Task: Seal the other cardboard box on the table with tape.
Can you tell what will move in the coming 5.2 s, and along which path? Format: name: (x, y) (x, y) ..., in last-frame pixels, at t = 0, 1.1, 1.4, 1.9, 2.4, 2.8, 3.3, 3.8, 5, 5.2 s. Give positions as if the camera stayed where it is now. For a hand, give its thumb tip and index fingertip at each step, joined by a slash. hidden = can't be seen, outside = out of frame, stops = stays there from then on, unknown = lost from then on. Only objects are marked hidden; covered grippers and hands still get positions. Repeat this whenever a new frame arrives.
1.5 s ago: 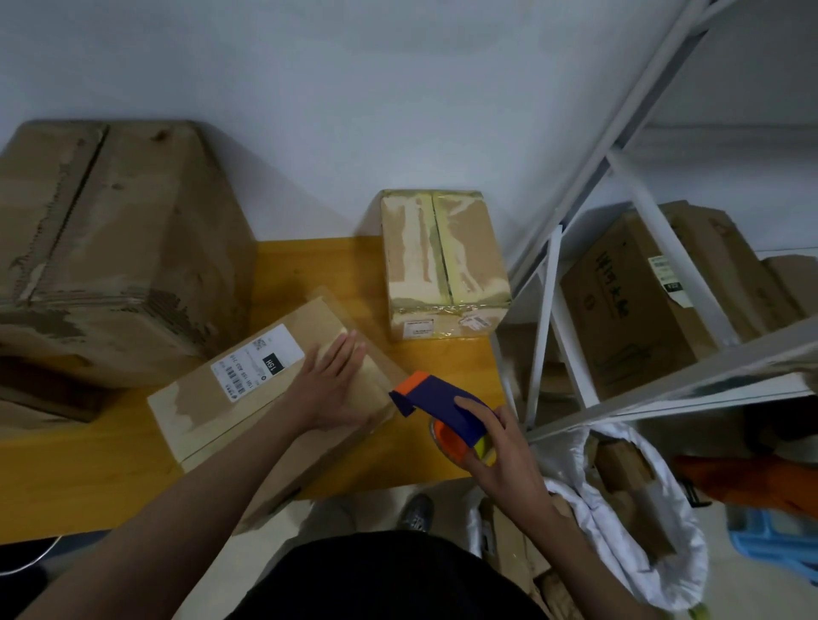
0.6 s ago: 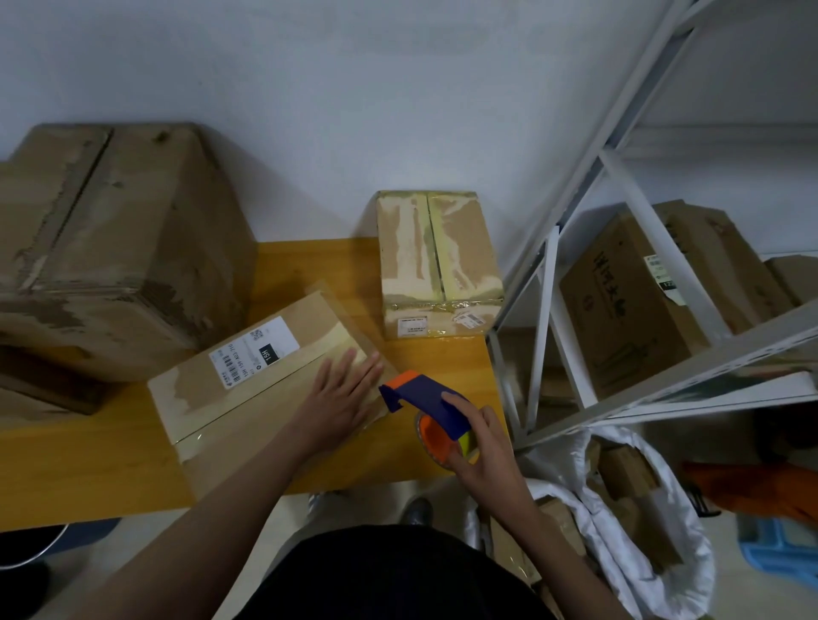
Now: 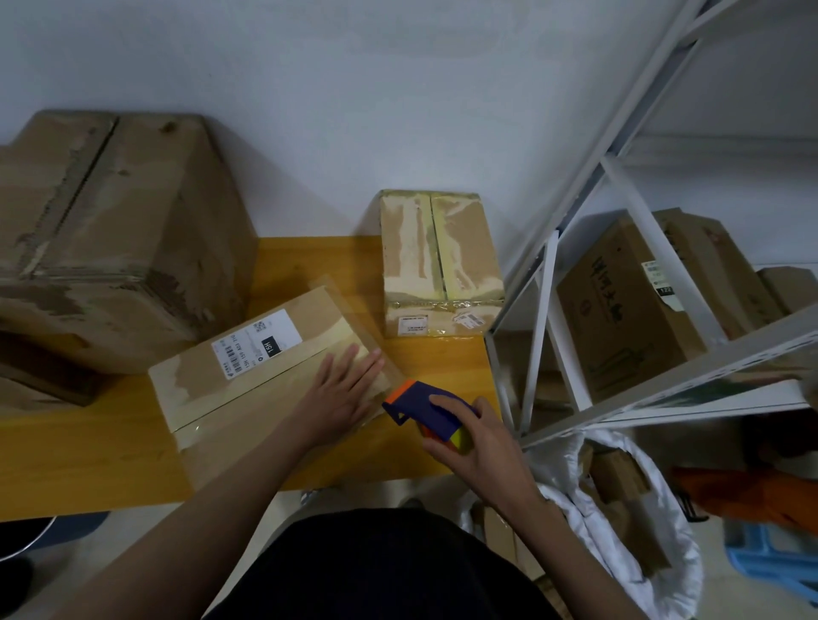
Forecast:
blue and orange tape dispenser: (428, 412) (452, 409) (456, 412) (444, 392) (434, 391) (440, 386) (433, 382) (421, 370) (401, 351) (402, 352)
left hand: (376, 398)/(379, 361) (393, 392)/(378, 368) (397, 396)/(380, 360) (391, 393)/(389, 371) (389, 387)/(386, 384) (387, 388)/(394, 380) (388, 380)/(392, 376) (374, 373)/(369, 347) (334, 311)/(334, 294) (334, 311)/(334, 296)
right hand: (428, 437)/(434, 392) (438, 406)/(445, 395) (446, 409)/(451, 397) (437, 394)/(443, 379) (429, 385)/(434, 369) (435, 379)/(442, 364) (429, 376)/(435, 359) (418, 365)/(424, 347) (397, 348)/(407, 330) (398, 349)/(409, 331)

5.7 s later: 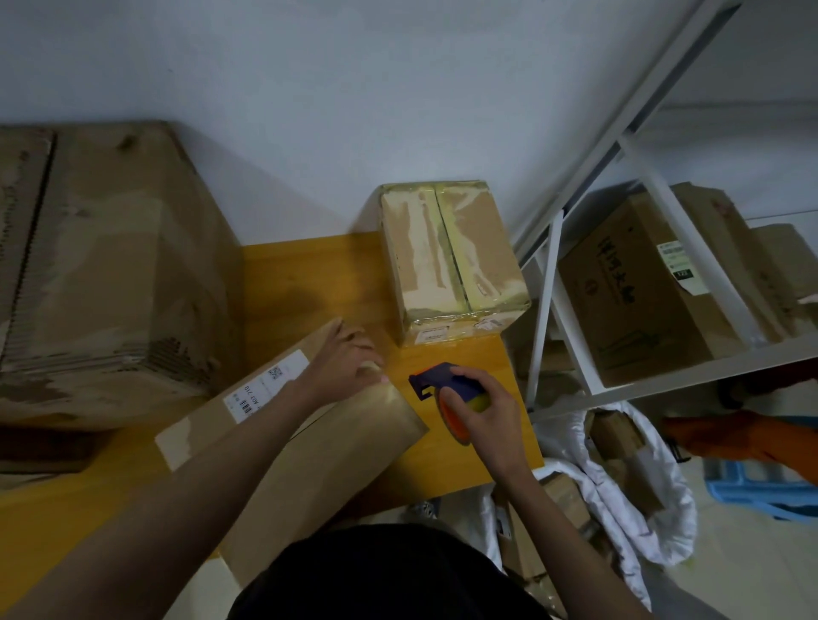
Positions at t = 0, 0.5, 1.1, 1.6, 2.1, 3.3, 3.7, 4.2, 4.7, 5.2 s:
cardboard box with large white shipping label: (286, 442) (286, 442) (287, 437) (316, 453) (349, 429) (364, 431) (368, 433) (337, 442) (346, 448) (347, 466)
blue and orange tape dispenser: (450, 394) (456, 400) (468, 417) (494, 422) (544, 416) (473, 406) (416, 385) (403, 405) (415, 404) (383, 386)
left hand: (389, 374)/(381, 371) (409, 405)/(413, 408) (413, 387)/(398, 347) (438, 413)/(395, 357) (469, 475)/(474, 396) (397, 456)/(344, 375) (396, 458)/(342, 376) (347, 466)/(327, 372) (336, 406)/(318, 340) (318, 336)/(331, 346)
right hand: (446, 391)/(453, 369) (452, 396)/(460, 376) (466, 412)/(472, 392) (497, 412)/(501, 396) (552, 408)/(557, 393) (487, 406)/(494, 369) (413, 409)/(430, 372) (404, 425)/(428, 372) (421, 443)/(434, 409) (387, 436)/(407, 401)

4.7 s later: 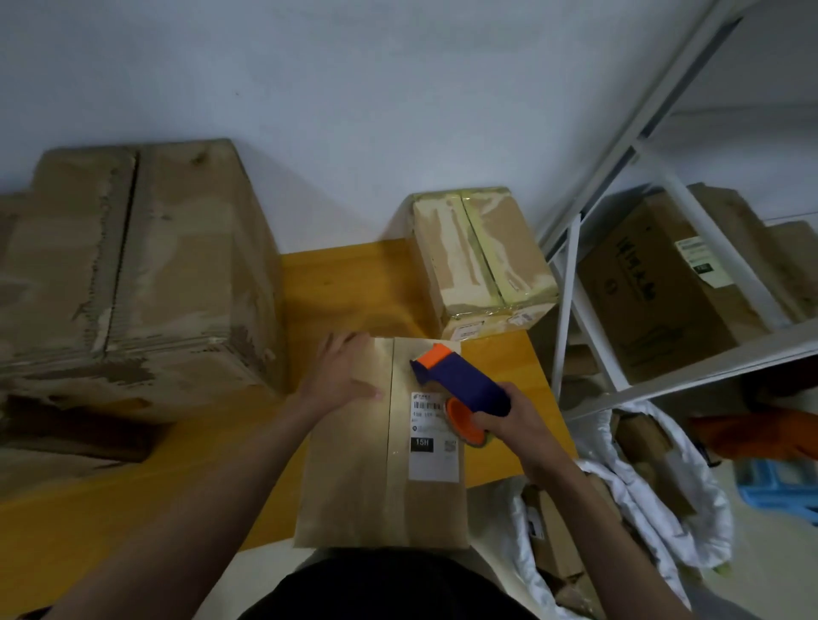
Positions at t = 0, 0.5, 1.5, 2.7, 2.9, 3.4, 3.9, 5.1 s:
cardboard box with large white shipping label: (386, 440) (393, 452) (395, 455) (395, 455) (395, 455) (393, 456) (393, 459) (406, 453)
blue and orange tape dispenser: (460, 386) (434, 366) (422, 367) (414, 344) (412, 344) (421, 345) (426, 347) (498, 364)
left hand: (382, 393)/(363, 333) (372, 323)/(383, 332) (363, 348)/(369, 347) (351, 342)/(340, 344) (348, 341)/(341, 347) (379, 371)/(361, 335) (383, 371)/(362, 335) (400, 381)/(382, 340)
right hand: (469, 421)/(478, 392) (440, 411)/(457, 379) (428, 407)/(450, 378) (428, 371)/(435, 336) (426, 371)/(434, 336) (428, 363)/(447, 325) (431, 363)/(456, 342) (509, 380)/(528, 361)

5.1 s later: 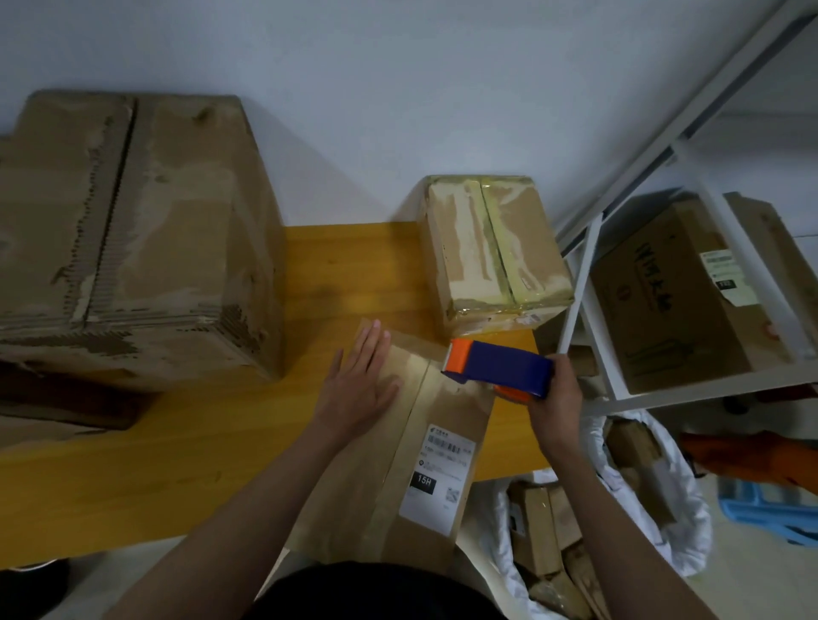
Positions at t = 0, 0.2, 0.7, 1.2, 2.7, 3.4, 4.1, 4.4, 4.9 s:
cardboard box with large white shipping label: (396, 447) (395, 447) (396, 449) (389, 444) (350, 436) (348, 433) (354, 429) stops
blue and orange tape dispenser: (501, 367) (497, 366) (493, 368) (489, 369) (533, 407) (540, 420) (555, 428) (557, 425) (562, 434)
left hand: (397, 375)/(382, 330) (397, 374)/(397, 337) (414, 384)/(405, 345) (435, 409)/(417, 343) (463, 428)/(432, 354) (471, 432)/(455, 368) (489, 430)/(472, 373) (491, 434)/(483, 378) (491, 436)/(478, 377)
right hand: (510, 384)/(532, 368) (508, 381)/(531, 366) (524, 389)/(530, 370) (494, 385)/(516, 366) (542, 434)/(572, 420) (542, 448)/(567, 430) (561, 455)/(592, 397) (563, 450)/(571, 404) (568, 461)/(579, 421)

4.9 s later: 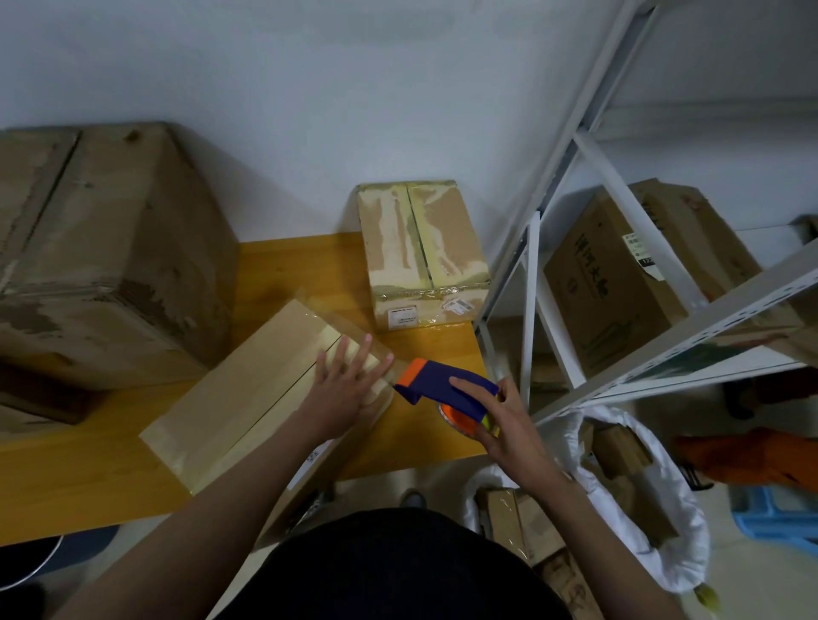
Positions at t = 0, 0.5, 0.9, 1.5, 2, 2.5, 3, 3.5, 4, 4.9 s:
blue and orange tape dispenser: (449, 390) (428, 384) (453, 392) (462, 372) (450, 357) (447, 358) (440, 359) (411, 345) (393, 342) (400, 343)
left hand: (389, 399)/(388, 352) (383, 402)/(389, 352) (390, 395)/(387, 351) (403, 375)/(385, 332) (395, 380)/(397, 381) (381, 365)/(389, 356) (357, 346)/(366, 345) (343, 340)/(328, 318) (313, 323)/(303, 305) (309, 310)/(303, 308)
right hand: (461, 419)/(457, 373) (418, 397)/(421, 372) (441, 406)/(445, 384) (454, 384)/(458, 363) (446, 370)/(448, 347) (444, 368)/(448, 347) (436, 369)/(441, 347) (406, 356)/(413, 334) (384, 355)/(397, 334) (396, 352)/(412, 335)

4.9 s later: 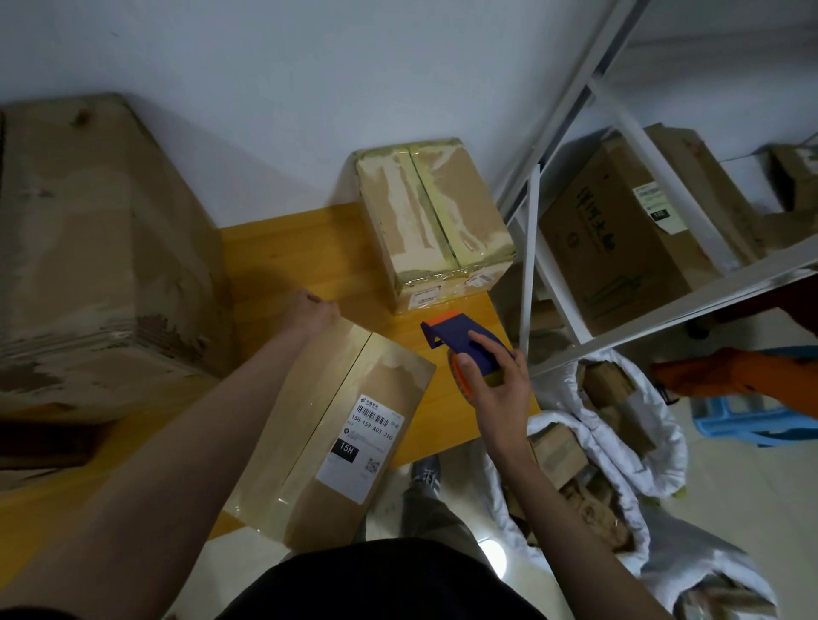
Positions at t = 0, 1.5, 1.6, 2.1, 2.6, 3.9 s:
blue and orange tape dispenser: (463, 345) (473, 348) (475, 347) (477, 349) (484, 352) (474, 354)
left hand: (334, 308)/(325, 306) (384, 347)/(377, 332) (388, 349)/(375, 331) (419, 353)/(425, 354) (423, 354)/(434, 357) (366, 379)/(373, 342)
right hand: (463, 356)/(472, 334) (475, 355)/(483, 334) (477, 355)/(485, 334) stops

